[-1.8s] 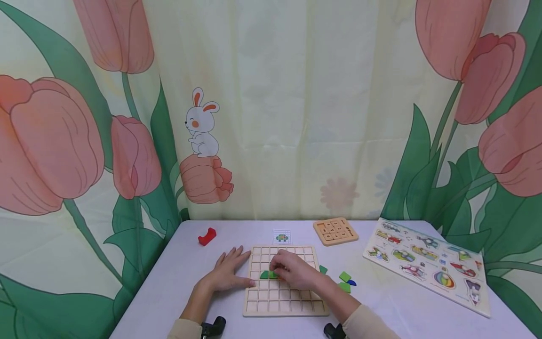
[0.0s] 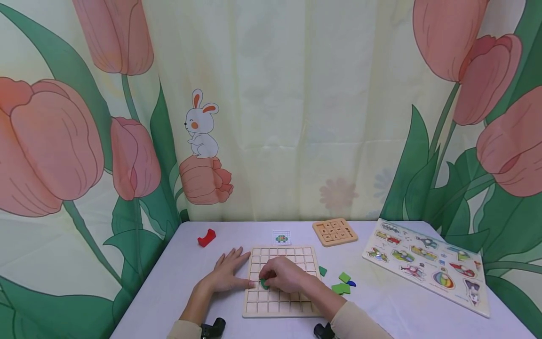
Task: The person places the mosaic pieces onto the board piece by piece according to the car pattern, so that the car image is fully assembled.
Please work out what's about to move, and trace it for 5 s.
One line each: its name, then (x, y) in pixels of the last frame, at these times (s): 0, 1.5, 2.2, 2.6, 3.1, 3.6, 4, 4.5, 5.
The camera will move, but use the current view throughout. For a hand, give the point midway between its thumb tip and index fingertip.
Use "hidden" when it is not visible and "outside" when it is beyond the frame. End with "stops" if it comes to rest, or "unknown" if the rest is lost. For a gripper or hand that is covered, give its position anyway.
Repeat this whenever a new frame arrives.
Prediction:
light green square tile: (336, 288) (336, 288) (336, 288) (336, 288) (336, 288) (334, 289) (331, 287) (328, 284) (326, 283)
right hand: (264, 285) (293, 264) (320, 260) (333, 272) (340, 286) (338, 291) (334, 289) (330, 287) (327, 285)

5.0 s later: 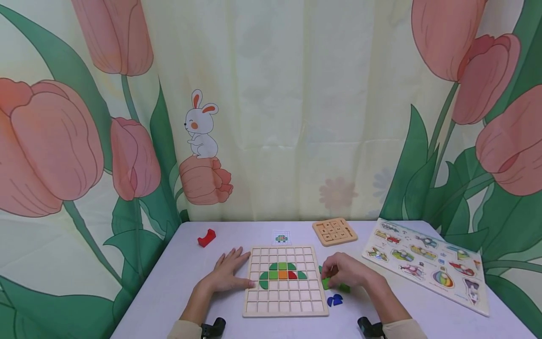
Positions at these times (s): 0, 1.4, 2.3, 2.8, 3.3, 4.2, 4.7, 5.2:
light green square tile: (326, 282) (301, 267) (276, 275) (273, 280) stops
right hand: (327, 284) (302, 266) (278, 275) (273, 280) (273, 284) (273, 287) (273, 284) (302, 262)

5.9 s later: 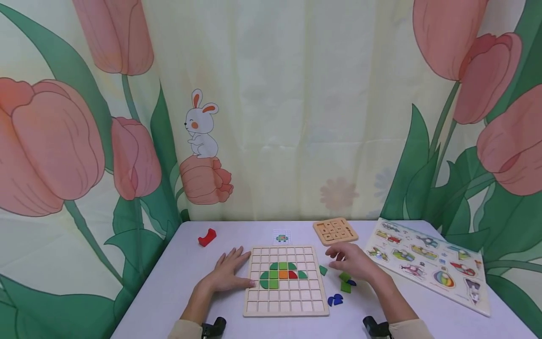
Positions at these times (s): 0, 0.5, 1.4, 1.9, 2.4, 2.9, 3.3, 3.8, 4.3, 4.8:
light green square tile: (345, 277) (345, 277) (341, 275) (337, 273) (335, 272) (324, 266) (309, 268) (296, 269) (286, 274) (284, 281)
right hand: (331, 262) (343, 274) (342, 277) (336, 275) (335, 275) (323, 265) (310, 266) (297, 270) (288, 274) (284, 280)

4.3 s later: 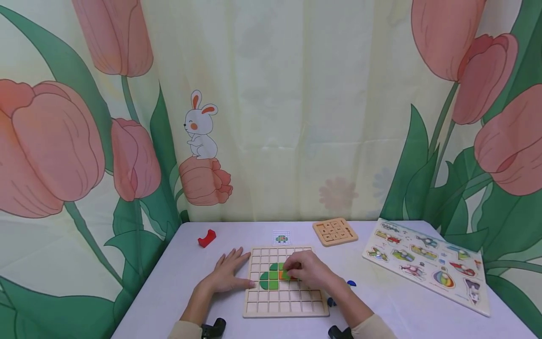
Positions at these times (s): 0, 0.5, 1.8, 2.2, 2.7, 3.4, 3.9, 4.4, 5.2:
light green square tile: (345, 288) (345, 288) (345, 288) (345, 288) (345, 288) (345, 288) (345, 288) (344, 286) (337, 279)
right hand: (288, 274) (284, 281) (283, 288) (283, 284) (293, 273) (319, 265) (338, 279) (346, 289) (338, 282)

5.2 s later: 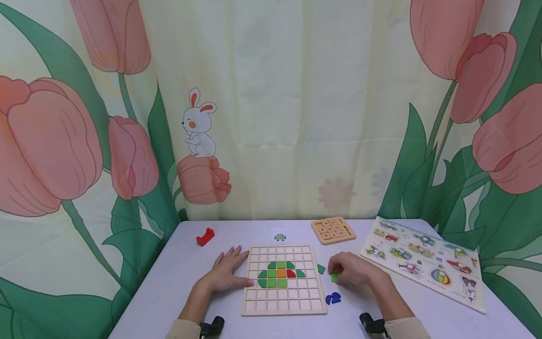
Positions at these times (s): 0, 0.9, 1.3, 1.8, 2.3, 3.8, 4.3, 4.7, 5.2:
light green square tile: (335, 277) (331, 275) (329, 271) (319, 265) (310, 265) (292, 282) stops
right hand: (336, 280) (331, 278) (330, 273) (319, 262) (310, 262) (292, 283) stops

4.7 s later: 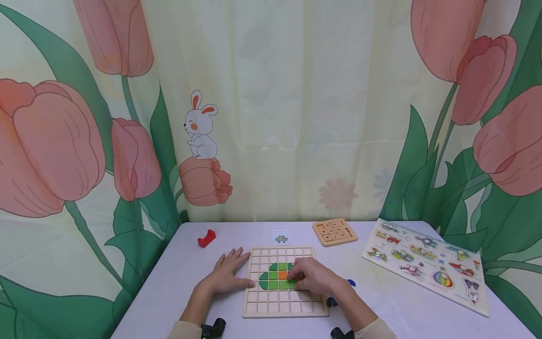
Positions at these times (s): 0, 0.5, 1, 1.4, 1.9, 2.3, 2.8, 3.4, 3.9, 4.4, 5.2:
dark green quarter-circle tile: (322, 271) (322, 271) (322, 271) (322, 271) (322, 270) (322, 269) (325, 270) (326, 270) (322, 266) (315, 262) (304, 274)
right hand: (292, 287) (293, 284) (306, 262) (316, 259) (323, 268) (324, 272) (327, 273) (329, 274) (327, 269) (317, 262) (307, 273)

